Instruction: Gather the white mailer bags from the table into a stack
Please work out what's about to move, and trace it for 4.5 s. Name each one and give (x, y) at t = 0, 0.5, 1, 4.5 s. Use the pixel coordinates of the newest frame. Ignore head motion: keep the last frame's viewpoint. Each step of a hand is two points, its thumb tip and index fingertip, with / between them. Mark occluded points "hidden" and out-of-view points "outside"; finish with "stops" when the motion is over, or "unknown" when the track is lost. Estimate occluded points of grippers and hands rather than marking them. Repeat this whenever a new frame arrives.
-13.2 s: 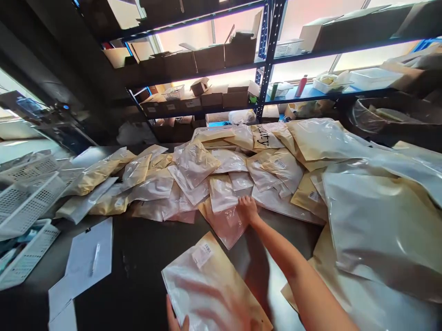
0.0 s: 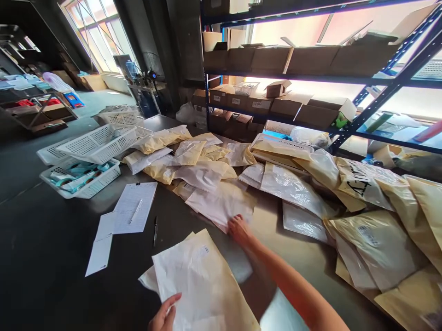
stack of white mailer bags: (199, 289) (189, 280) (177, 291) (196, 242)
white and tan mailer bag: (221, 204) (196, 270) hidden hidden
white and tan mailer bag: hidden (226, 202) (226, 216) hidden
left hand: (174, 300)/(179, 295) (177, 301)/(176, 305) (158, 324)/(156, 326) unknown
right hand: (228, 234)/(225, 233) (198, 283)/(189, 268) (220, 246)/(212, 242) (207, 280)/(204, 283)

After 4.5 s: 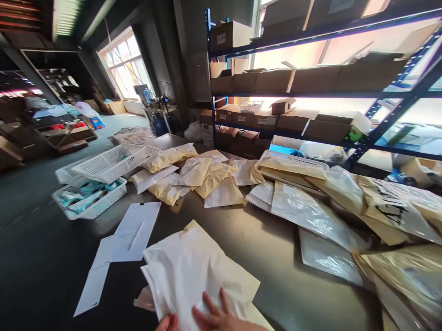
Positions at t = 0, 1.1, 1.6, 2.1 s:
stack of white mailer bags: (197, 279) (217, 284) (219, 291) (221, 299)
glossy white mailer bag: (312, 215) (233, 279) (232, 285) (231, 293)
white mailer bag: (262, 196) (262, 196) (262, 196) (283, 216)
right hand: outside (198, 316)/(199, 304) unknown

